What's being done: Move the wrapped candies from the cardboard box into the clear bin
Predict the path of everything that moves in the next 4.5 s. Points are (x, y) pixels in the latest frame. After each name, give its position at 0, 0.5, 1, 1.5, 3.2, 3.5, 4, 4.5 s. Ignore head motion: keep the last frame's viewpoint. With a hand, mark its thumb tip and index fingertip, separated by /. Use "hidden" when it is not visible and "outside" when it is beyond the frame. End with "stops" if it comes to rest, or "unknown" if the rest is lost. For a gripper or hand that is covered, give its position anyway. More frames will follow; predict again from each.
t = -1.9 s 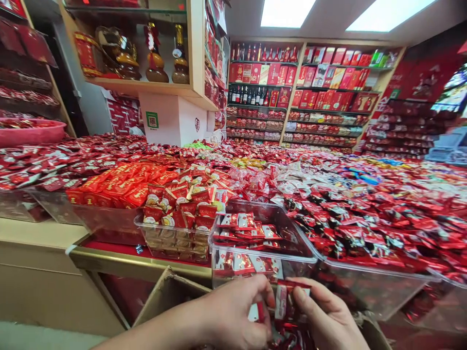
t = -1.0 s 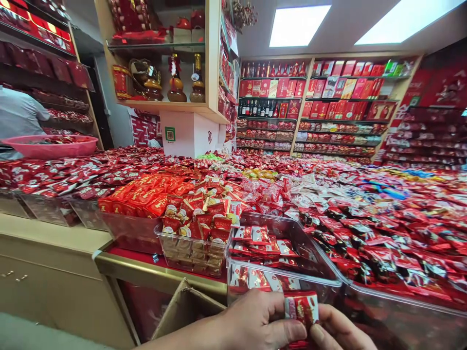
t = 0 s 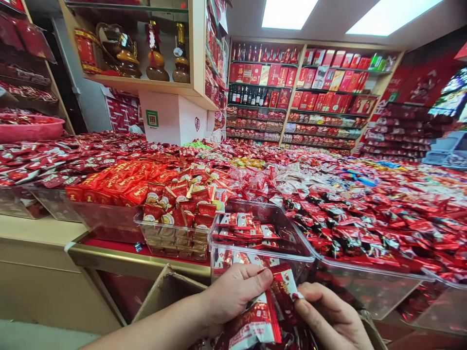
red and white wrapped candy: (285, 290) (290, 289) (282, 292) (299, 265) hidden hidden hidden hidden
red and white wrapped candy: (253, 324) (270, 342) (273, 342) (277, 335) (272, 309) (280, 302) (277, 298) (293, 300)
left hand: (274, 273)/(287, 292) (293, 319)/(291, 294) (288, 325)/(289, 285) (281, 318)/(280, 259) (293, 319)/(285, 287) (277, 279)/(280, 283) (274, 287)/(284, 271) (261, 257)/(291, 298)

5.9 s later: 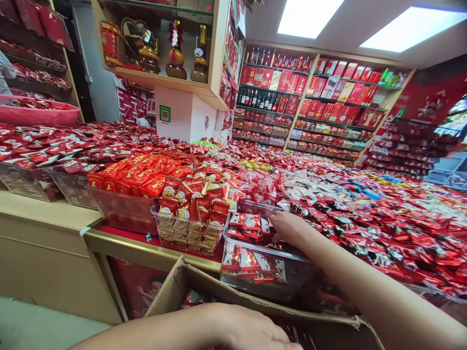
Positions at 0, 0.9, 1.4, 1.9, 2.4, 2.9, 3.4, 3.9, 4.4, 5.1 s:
red and white wrapped candy: hidden hidden (285, 331) (303, 308) (306, 312) (290, 302) (288, 249) hidden hidden hidden
right hand: (275, 235)/(275, 225) outside outside (299, 335)/(288, 325) (301, 349)/(291, 332) (307, 327)/(296, 318) (294, 345)/(284, 333) outside/(272, 349) outside/(269, 348) (302, 313)/(294, 311)

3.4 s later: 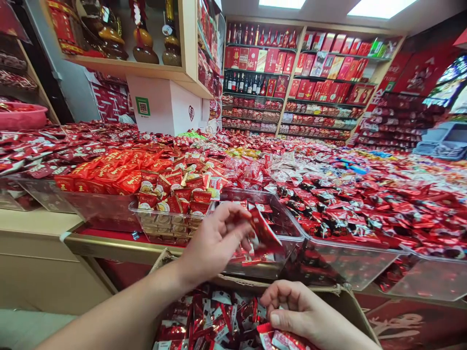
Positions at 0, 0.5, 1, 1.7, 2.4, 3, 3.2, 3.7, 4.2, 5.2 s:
red and white wrapped candy: (286, 341) hidden hidden (301, 335) (273, 289) (271, 300) (271, 289) (289, 279) (238, 197) (239, 205)
red and white wrapped candy: (266, 338) hidden hidden (271, 337) (252, 277) (249, 269) (243, 259) (242, 261) (251, 277) (256, 283)
left hand: (253, 223)/(251, 216) (262, 199)/(257, 198) (258, 205)/(257, 201) (276, 295)/(279, 264) (273, 289)/(263, 261) (274, 291)/(263, 257) (268, 281)/(253, 243) (250, 261)/(252, 250) (267, 280)/(265, 267) (261, 301)/(268, 272)
right hand: (271, 320)/(265, 309) (261, 341)/(255, 326) (263, 344)/(253, 324) (277, 291)/(273, 288) (282, 274)/(275, 273) (285, 306)/(278, 293) (293, 303)/(288, 313) (306, 305)/(305, 309) (244, 204)/(243, 204) (245, 210)/(243, 210)

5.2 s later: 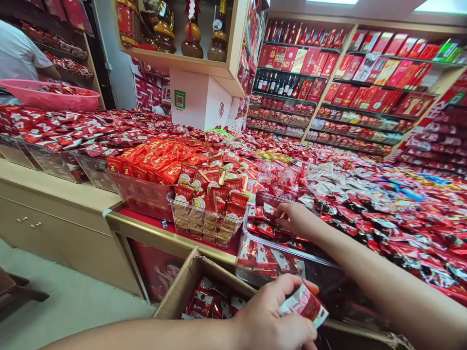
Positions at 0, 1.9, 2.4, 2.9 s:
left hand: (317, 335)/(316, 298) outside unknown
right hand: (278, 218)/(276, 218) (263, 207)/(262, 207) (259, 208)/(261, 206) outside

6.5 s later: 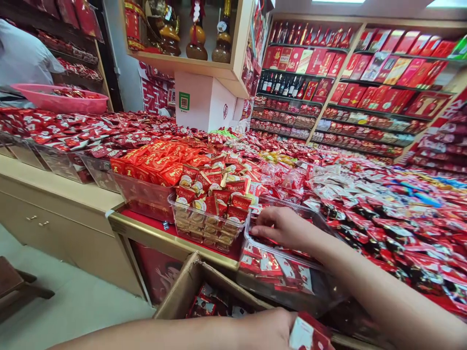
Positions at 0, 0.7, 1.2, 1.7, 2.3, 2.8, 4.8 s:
red and white wrapped candy: (309, 334) (328, 321) (323, 316) (342, 332) (320, 321) hidden hidden
left hand: outside outside (345, 349)/(312, 302) (337, 330)/(329, 316) (325, 310)/(338, 346) (309, 297)/outside outside
right hand: (255, 229)/(260, 232) (343, 325)/(328, 318) (356, 319)/(333, 301) outside/(360, 303) outside/(324, 335) unknown

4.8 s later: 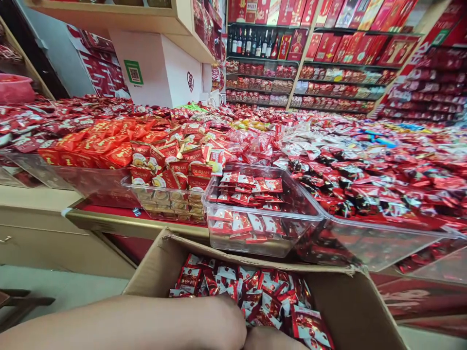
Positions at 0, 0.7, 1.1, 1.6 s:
red and white wrapped candy: hidden (265, 277) (263, 261) (295, 264)
left hand: outside (277, 313)/(270, 281) (280, 292)/(276, 260) (287, 267)/(280, 279)
right hand: outside (270, 264)/(277, 276) (281, 252)/(287, 267) (303, 255)/(298, 249)

